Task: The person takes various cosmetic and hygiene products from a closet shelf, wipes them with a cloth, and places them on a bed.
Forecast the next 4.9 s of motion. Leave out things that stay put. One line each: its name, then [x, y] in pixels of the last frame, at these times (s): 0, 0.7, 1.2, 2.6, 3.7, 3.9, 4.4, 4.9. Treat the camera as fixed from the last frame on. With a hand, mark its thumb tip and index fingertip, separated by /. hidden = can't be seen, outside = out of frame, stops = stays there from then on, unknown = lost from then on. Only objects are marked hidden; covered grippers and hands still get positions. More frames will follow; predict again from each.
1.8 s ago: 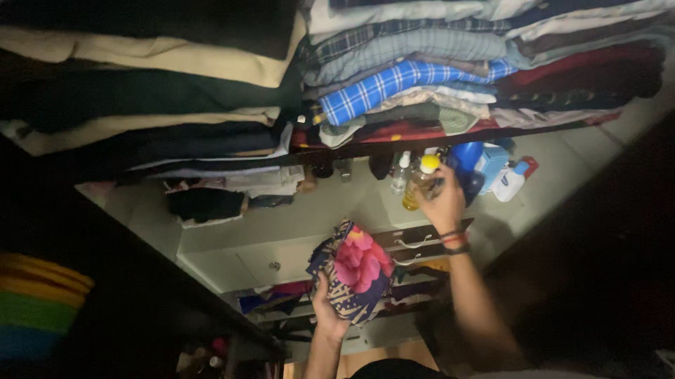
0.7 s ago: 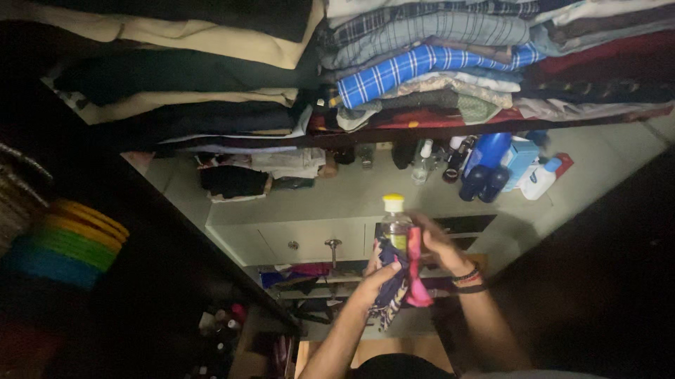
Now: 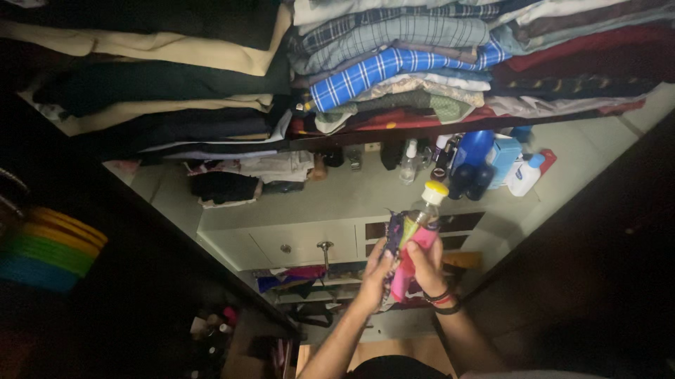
pink and navy floral cloth: [405, 260] [412, 254] [413, 243] [422, 264] [431, 237] [426, 244] [429, 254] [456, 266]
oil bottle with yellow cap: [422, 223] [434, 220] [437, 217] [417, 230] [414, 241] [412, 241] [422, 243] [447, 261]
left hand: [388, 251]/[396, 238] [386, 248]/[391, 234] [414, 255]/[396, 234] [382, 238]/[408, 249] [393, 266]/[398, 265] [397, 267]/[398, 264] [410, 275]/[392, 246] [419, 277]/[440, 278]
right hand: [410, 246]/[406, 230] [422, 236]/[422, 220] [417, 233]/[420, 220] [412, 248]/[402, 216] [472, 209]/[437, 201] [446, 216]/[423, 204] [431, 240]/[422, 218] [464, 254]/[446, 237]

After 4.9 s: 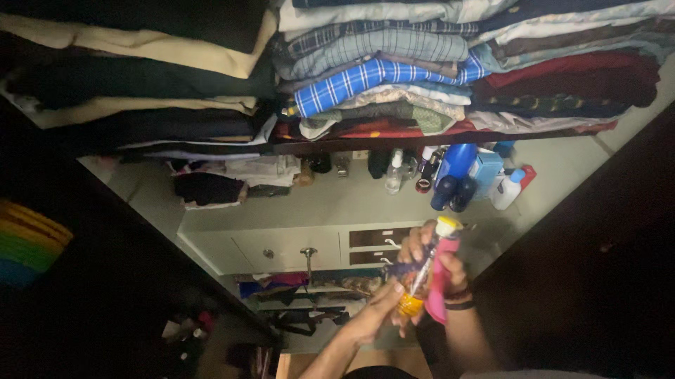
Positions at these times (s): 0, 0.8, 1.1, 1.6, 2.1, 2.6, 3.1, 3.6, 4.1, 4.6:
pink and navy floral cloth: [435, 272] [384, 305] [330, 365] outside outside outside outside outside outside outside
oil bottle with yellow cap: [427, 267] [391, 277] [302, 376] outside hidden hidden hidden hidden hidden hidden
left hand: [401, 283]/[422, 286] [374, 303]/[357, 274] outside/[292, 337] outside outside outside outside outside outside outside
right hand: [442, 260]/[426, 243] [374, 300]/[365, 281] [321, 362]/[299, 331] outside outside outside outside outside outside outside

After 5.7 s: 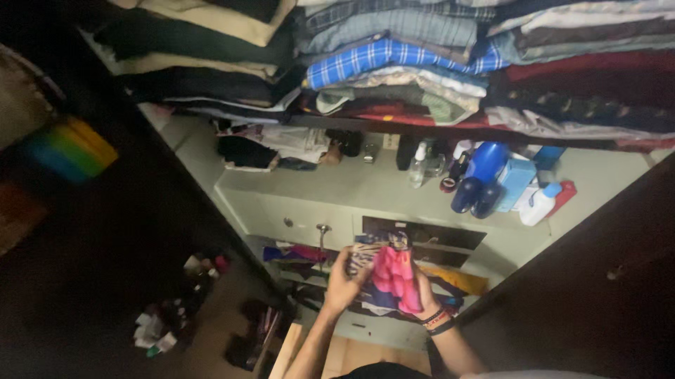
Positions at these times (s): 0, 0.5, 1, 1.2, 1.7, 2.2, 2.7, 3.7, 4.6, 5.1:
pink and navy floral cloth: [388, 272] [439, 260] [393, 240] [383, 222] [316, 173] [337, 189] [342, 192] [344, 197] [342, 190] [366, 195]
small glass perfume bottle: [370, 151] [360, 145] [328, 151] [306, 160] [312, 170] [318, 181] [324, 194] hidden hidden [327, 181]
left hand: [369, 265]/[363, 252] [367, 161]/[355, 150] [337, 151]/[334, 150] [306, 155]/[319, 154] [312, 172]/[339, 164] [335, 192]/[350, 189] [336, 193]/[351, 192] [351, 196]/[368, 198] [350, 195]/[367, 194] [338, 173]/[362, 166]
right hand: [409, 254]/[384, 258] [462, 258]/[447, 252] [417, 231]/[400, 229] [406, 212]/[393, 209] [309, 190]/[318, 156] [333, 193]/[342, 176] [349, 197]/[350, 183] [344, 214]/[344, 190] [340, 206]/[353, 183] [372, 197]/[377, 194]

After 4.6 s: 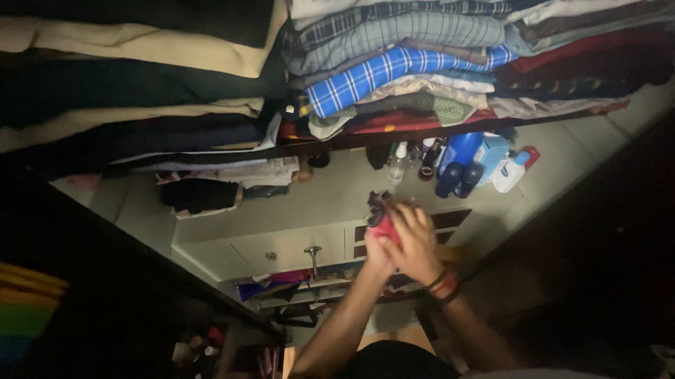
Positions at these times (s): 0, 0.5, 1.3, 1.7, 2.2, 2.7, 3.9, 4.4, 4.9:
pink and navy floral cloth: [382, 219] [411, 218] [338, 279] outside outside outside outside outside outside
small glass perfume bottle: hidden [378, 219] hidden hidden hidden hidden outside hidden hidden
left hand: [376, 216]/[397, 211] [367, 198]/[390, 183] [324, 256]/[330, 230] outside/[245, 369] outside outside outside outside outside
right hand: [384, 237]/[393, 208] [419, 219]/[422, 214] [345, 294]/[336, 271] outside outside outside outside outside outside

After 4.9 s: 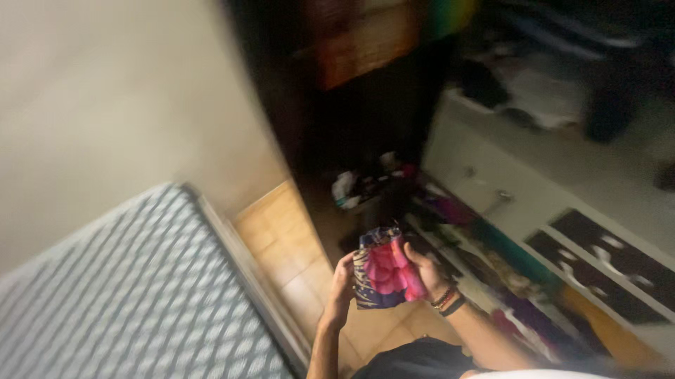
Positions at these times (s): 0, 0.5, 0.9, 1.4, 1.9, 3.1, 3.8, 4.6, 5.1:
pink and navy floral cloth: [386, 271] [527, 245] [622, 246] outside outside outside [643, 214] [620, 264] [626, 277]
clear spray bottle with white nozzle: outside outside outside outside [636, 203] [656, 272] [642, 211] [615, 242] [645, 248]
left hand: [347, 271]/[356, 256] [525, 227]/[518, 212] [632, 211]/[633, 210] outside [656, 168]/[670, 180] outside [645, 186]/[659, 182] outside outside
right hand: [407, 245]/[374, 252] [536, 249]/[541, 230] [629, 251]/[638, 237] outside outside outside [642, 209]/[657, 198] [636, 248]/[632, 226] [651, 277]/outside

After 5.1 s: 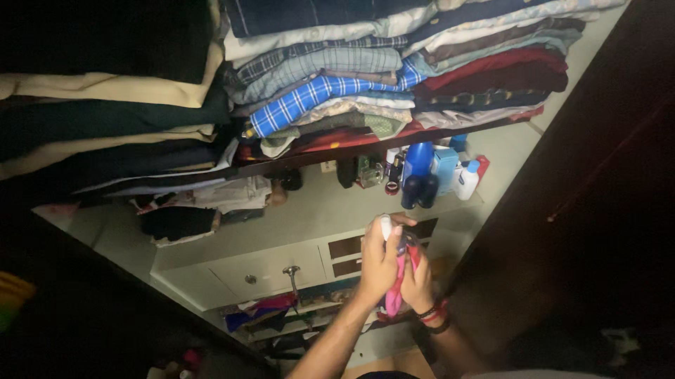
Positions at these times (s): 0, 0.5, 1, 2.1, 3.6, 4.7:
pink and navy floral cloth: [401, 272] [414, 276] [395, 290] outside outside outside
clear spray bottle with white nozzle: [388, 244] [401, 241] [381, 248] outside outside hidden
left hand: [397, 226]/[407, 224] [411, 224]/[423, 218] [392, 230]/[398, 232] outside outside outside
right hand: [408, 260]/[414, 245] [413, 246]/[402, 240] [398, 262]/[380, 262] outside outside outside

